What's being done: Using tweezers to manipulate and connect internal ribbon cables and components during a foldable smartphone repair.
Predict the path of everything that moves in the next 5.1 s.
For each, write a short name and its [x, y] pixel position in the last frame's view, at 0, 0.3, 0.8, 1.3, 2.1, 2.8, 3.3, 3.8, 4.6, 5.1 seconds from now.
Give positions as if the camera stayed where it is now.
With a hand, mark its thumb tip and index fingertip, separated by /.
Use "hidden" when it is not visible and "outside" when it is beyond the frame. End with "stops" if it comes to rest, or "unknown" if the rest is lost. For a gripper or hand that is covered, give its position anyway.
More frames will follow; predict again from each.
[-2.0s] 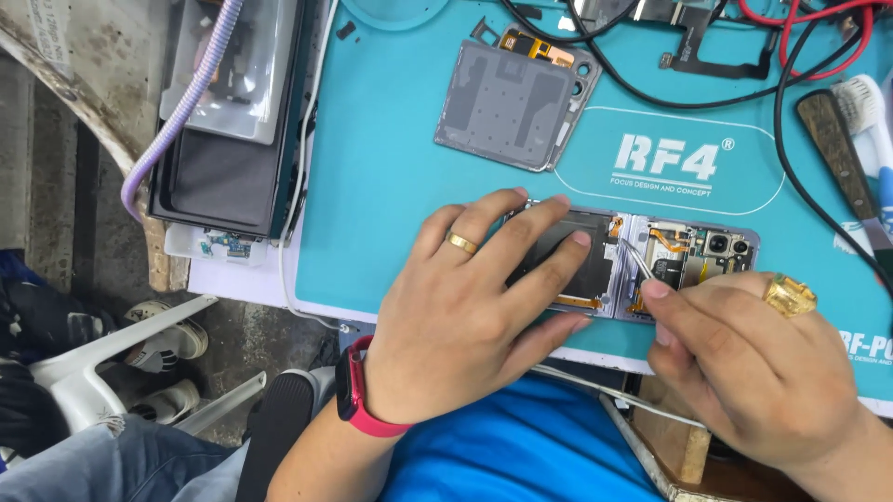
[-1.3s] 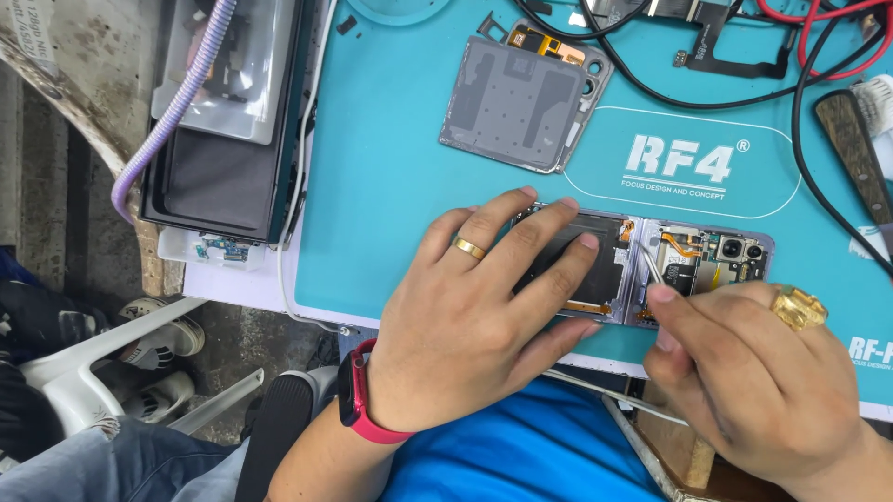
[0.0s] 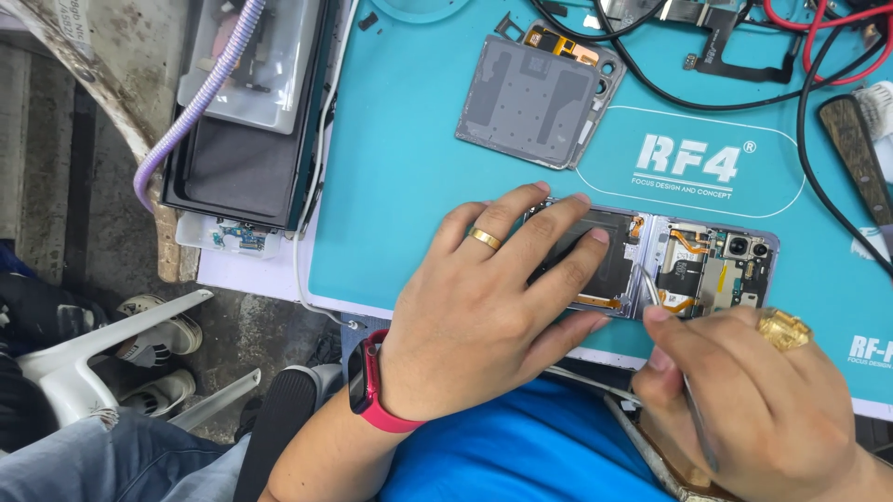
curved metal tweezers: [678, 368] [675, 360] [678, 342] [679, 344] [673, 346] [738, 353] [733, 346] [755, 339] [713, 336] [716, 345]
left hand: [612, 315]/[597, 239] [613, 312]/[596, 238] [615, 312]/[594, 236] [614, 314]/[593, 236] [617, 312]/[597, 236] [622, 318]/[632, 211] [621, 337]/[594, 327] [612, 390]/[533, 380] [605, 287]/[617, 238] [604, 280]/[613, 229]
right hand: [665, 345]/[656, 315] [664, 338]/[658, 316] [666, 327]/[662, 297] [661, 331]/[660, 305] [659, 338]/[658, 303] [704, 324]/[704, 306] [702, 323]/[702, 291] [725, 308]/[722, 281] [684, 318]/[677, 287] [688, 316]/[676, 299]

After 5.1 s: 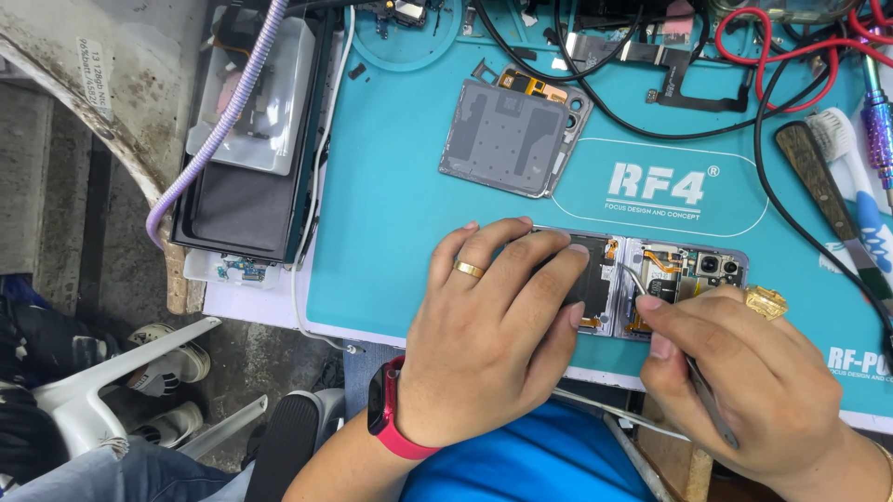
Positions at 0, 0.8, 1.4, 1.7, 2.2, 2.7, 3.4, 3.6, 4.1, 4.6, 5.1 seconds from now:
curved metal tweezers: [687, 360] [695, 367] [705, 369] [706, 359] [707, 361] [759, 358] [660, 415] [659, 418] [722, 400] [725, 376] [719, 372]
left hand: [573, 301]/[580, 254] [543, 294]/[576, 243] [547, 294]/[576, 244] [546, 295]/[578, 245] [548, 297]/[576, 248] [555, 291]/[604, 249] [584, 347]/[566, 317] [574, 353]/[583, 344] [556, 491]/[575, 489] [569, 448]/[563, 409] [609, 359]/[611, 313]
right hand: [660, 332]/[649, 317] [669, 335]/[655, 323] [673, 335]/[658, 321] [672, 332]/[659, 314] [669, 334]/[660, 316] [724, 330]/[715, 299] [639, 447]/[635, 413] [646, 463]/[625, 419] [694, 380]/[682, 339] [692, 348]/[673, 330] [678, 345]/[658, 330]

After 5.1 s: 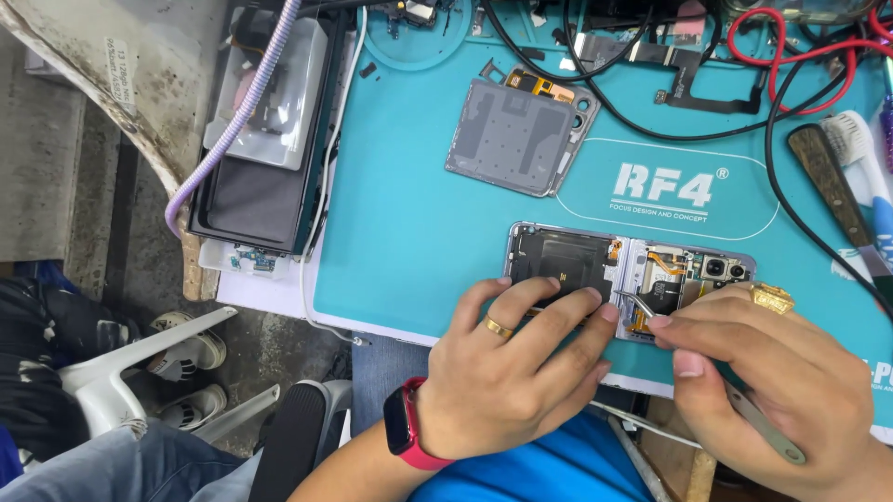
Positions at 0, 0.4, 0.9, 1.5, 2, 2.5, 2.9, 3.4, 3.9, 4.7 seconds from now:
curved metal tweezers: [720, 376] [718, 371] [724, 389] [724, 383] [725, 387] [726, 387] [726, 383] [725, 386] [727, 387] [730, 392]
left hand: [609, 359]/[611, 313] [604, 355]/[607, 321] [602, 353]/[606, 322] [604, 354]/[599, 329] stops

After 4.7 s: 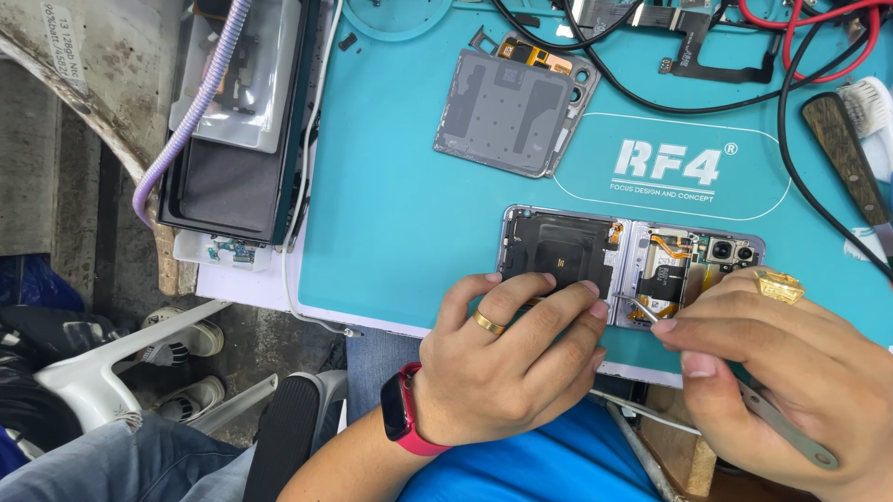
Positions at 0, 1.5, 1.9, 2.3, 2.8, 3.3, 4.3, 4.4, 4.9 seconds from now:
curved metal tweezers: [734, 382] [797, 349] [786, 346] [778, 372] [766, 362] [766, 361] [764, 338] [768, 345] [773, 347]
left hand: [601, 341]/[597, 315] [605, 376]/[597, 367] [610, 344]/[619, 282] [591, 335]/[591, 343] [596, 336]/[607, 289] stops
right hand: [688, 337]/[664, 328] [755, 321]/[754, 282] [734, 305]/[729, 264] [716, 325]/[691, 309] [708, 322]/[679, 309] [705, 319]/[679, 306] [706, 302]/[681, 294] [709, 304]/[679, 302] [709, 303]/[679, 301]

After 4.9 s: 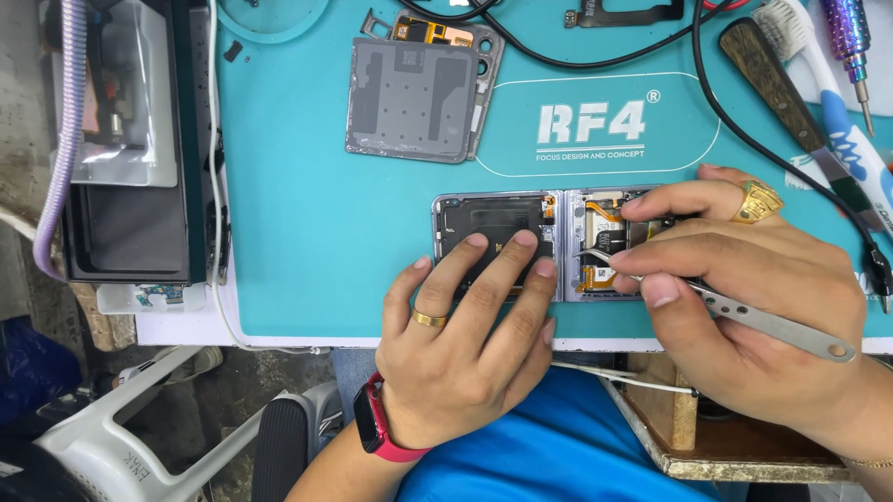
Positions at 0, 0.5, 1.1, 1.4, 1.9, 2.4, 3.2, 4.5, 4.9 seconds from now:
curved metal tweezers: [717, 303] [716, 297] [711, 286] [716, 296] [717, 297] [692, 271] [714, 260] [677, 272] [715, 264]
right hand: [650, 268]/[623, 269] [648, 265]/[624, 265] [650, 262]/[625, 245] [649, 266]/[625, 255] [647, 266]/[621, 260] [632, 256]/[614, 219] [647, 246]/[641, 198] [639, 258]/[612, 236] [672, 252]/[656, 210]

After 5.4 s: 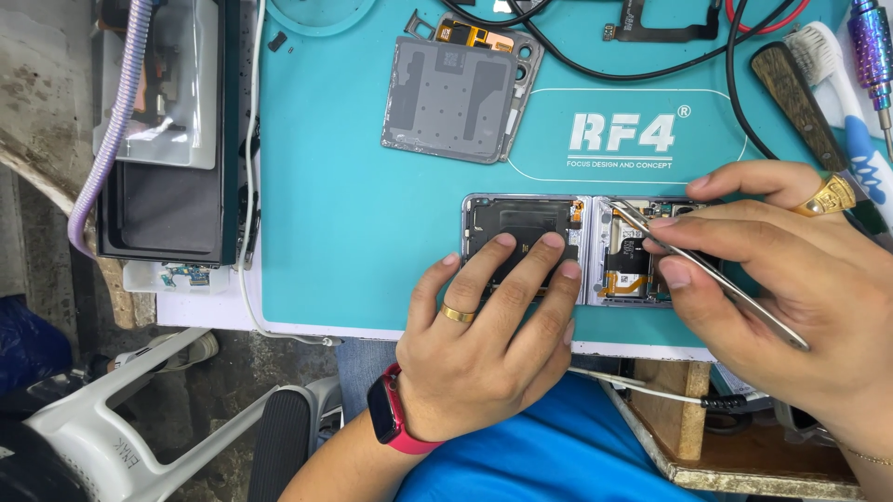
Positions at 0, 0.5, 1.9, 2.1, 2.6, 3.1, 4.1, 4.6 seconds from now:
curved metal tweezers: [709, 272] [710, 272] outside [890, 270] [859, 277] [867, 277] stops
left hand: [563, 317]/[574, 271] [563, 318]/[573, 272] outside/[640, 492] [618, 423]/[624, 384] [580, 328]/[557, 231] [580, 326]/[550, 233] stops
right hand: [665, 268]/[664, 224] [665, 267]/[662, 227] [833, 210]/[816, 184] [813, 221]/[800, 200] [786, 225]/[766, 226] [790, 230]/[765, 224] [780, 230]/[751, 218] [780, 228]/[757, 219]

